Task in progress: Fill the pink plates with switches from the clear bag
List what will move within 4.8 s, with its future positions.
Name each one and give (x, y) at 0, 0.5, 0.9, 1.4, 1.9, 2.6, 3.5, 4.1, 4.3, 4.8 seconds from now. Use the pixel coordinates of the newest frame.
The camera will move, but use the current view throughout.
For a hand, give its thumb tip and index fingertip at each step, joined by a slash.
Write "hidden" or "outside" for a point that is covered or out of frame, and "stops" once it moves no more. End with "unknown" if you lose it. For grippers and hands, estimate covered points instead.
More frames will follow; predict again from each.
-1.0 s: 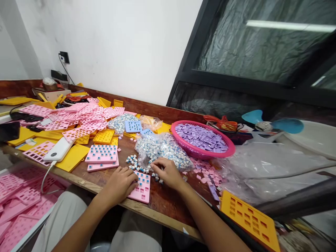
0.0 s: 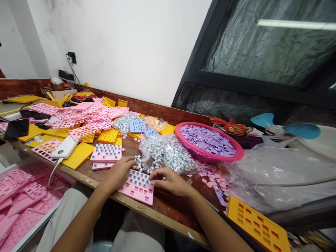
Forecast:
pink plate with blue switches: (138, 186) (140, 182) stops
left hand: (129, 167)/(139, 164) (129, 170)/(136, 171) (125, 170)/(135, 168) (122, 173)/(125, 174) (132, 186)/(132, 189) (134, 183)/(133, 187) (135, 178)/(134, 179) (131, 162)/(134, 159) (132, 159)/(135, 157) (132, 182)/(135, 183)
right hand: (149, 184)/(148, 183) (149, 184)/(150, 185) (145, 185)/(144, 186) (146, 185)/(146, 186) (158, 172)/(157, 174) (157, 179)/(154, 178) (155, 184)/(154, 186) (162, 185)/(158, 181) (162, 183)/(158, 181) (152, 184)/(148, 184)

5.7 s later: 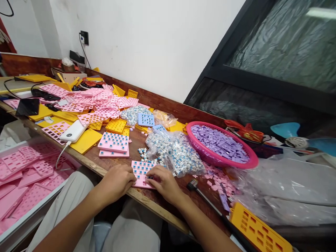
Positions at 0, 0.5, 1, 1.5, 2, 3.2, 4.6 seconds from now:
left hand: (135, 181)/(135, 186) (134, 182)/(134, 184) (138, 160)/(143, 162) (138, 159)/(145, 161) (135, 156)/(139, 158) (144, 174)/(145, 172) (148, 184)/(151, 187)
right hand: (145, 180)/(146, 178) (148, 178)/(145, 178) (152, 173)/(150, 174) (175, 180)/(168, 178) (169, 181)/(168, 178) (154, 181)/(155, 179) (179, 175)/(177, 177)

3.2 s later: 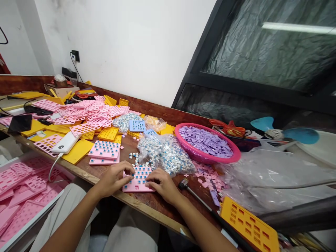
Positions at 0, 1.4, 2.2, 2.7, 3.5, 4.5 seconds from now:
left hand: (132, 176)/(134, 174) (138, 186)/(141, 189) (142, 185)/(141, 186) (137, 165)/(144, 167) (145, 165)/(147, 165) (132, 166)/(132, 168)
right hand: (145, 183)/(145, 181) (168, 175)/(166, 177) (166, 175)/(161, 175) (153, 188)/(149, 184) (152, 191)/(152, 192) (150, 191)/(150, 172)

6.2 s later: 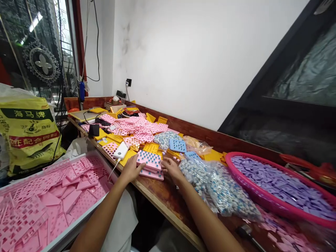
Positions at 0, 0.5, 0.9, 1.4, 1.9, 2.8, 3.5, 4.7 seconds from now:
pink plate with blue switches: (149, 160) (156, 164) (155, 163) (153, 163) (148, 162) (153, 164) stops
left hand: (144, 163)/(140, 155) (147, 166)/(144, 161) (147, 166)/(148, 160) (154, 174)/(156, 165) (155, 173)/(156, 161) (56, 210)/(60, 205) (73, 170)/(69, 174) (33, 211)/(32, 199)
right hand: (160, 161)/(161, 159) (165, 165)/(164, 162) (163, 166)/(163, 163) (161, 168)/(161, 159) (158, 168)/(156, 159) (114, 215)/(110, 210) (137, 236)/(134, 234) unknown

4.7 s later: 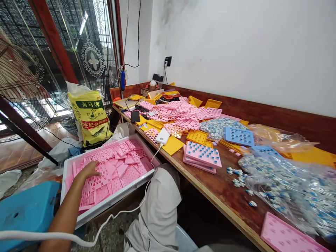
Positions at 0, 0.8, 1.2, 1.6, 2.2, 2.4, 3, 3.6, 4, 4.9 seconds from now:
pink grid frame with square holes: (100, 175) (154, 160) outside outside outside outside outside (304, 251) outside outside
left hand: (103, 173)/(101, 166) (147, 156)/(143, 155) (334, 228)/(309, 212) (275, 249)/(310, 222) outside/(306, 230) (272, 251)/(305, 230) (276, 251)/(311, 233) outside/(301, 224) outside/(306, 238) outside

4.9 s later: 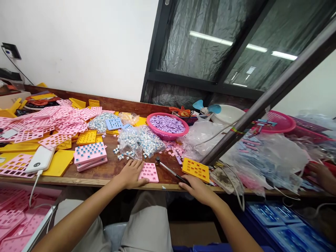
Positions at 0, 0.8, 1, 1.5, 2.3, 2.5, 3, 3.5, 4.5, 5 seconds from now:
pink base plate: (147, 173) (150, 171) (150, 170) (149, 169) (150, 169) (149, 170) (153, 172) (155, 171) stops
pink grid frame with square holes: (147, 172) (150, 169) (150, 169) (149, 168) (150, 168) (149, 168) (153, 171) (155, 169) stops
small mallet with black grip: (177, 176) (185, 177) (184, 180) (188, 189) (184, 189) (182, 195) (187, 193) (185, 196) (185, 192) (187, 190)
left hand: (149, 180)/(147, 164) (151, 177)/(148, 161) (152, 176)/(148, 161) (153, 174)/(146, 158) (148, 165)/(142, 159) (153, 162)/(151, 157) (158, 162)/(156, 158) (158, 161)/(153, 156) stops
right hand: (181, 180)/(180, 182) (186, 185)/(182, 182) (187, 190)/(184, 188) (190, 197)/(189, 197) (186, 197)/(185, 200) (183, 201)/(182, 205) (187, 199)/(185, 202) (188, 203)/(190, 206) (186, 198)/(188, 202) (184, 195)/(185, 200)

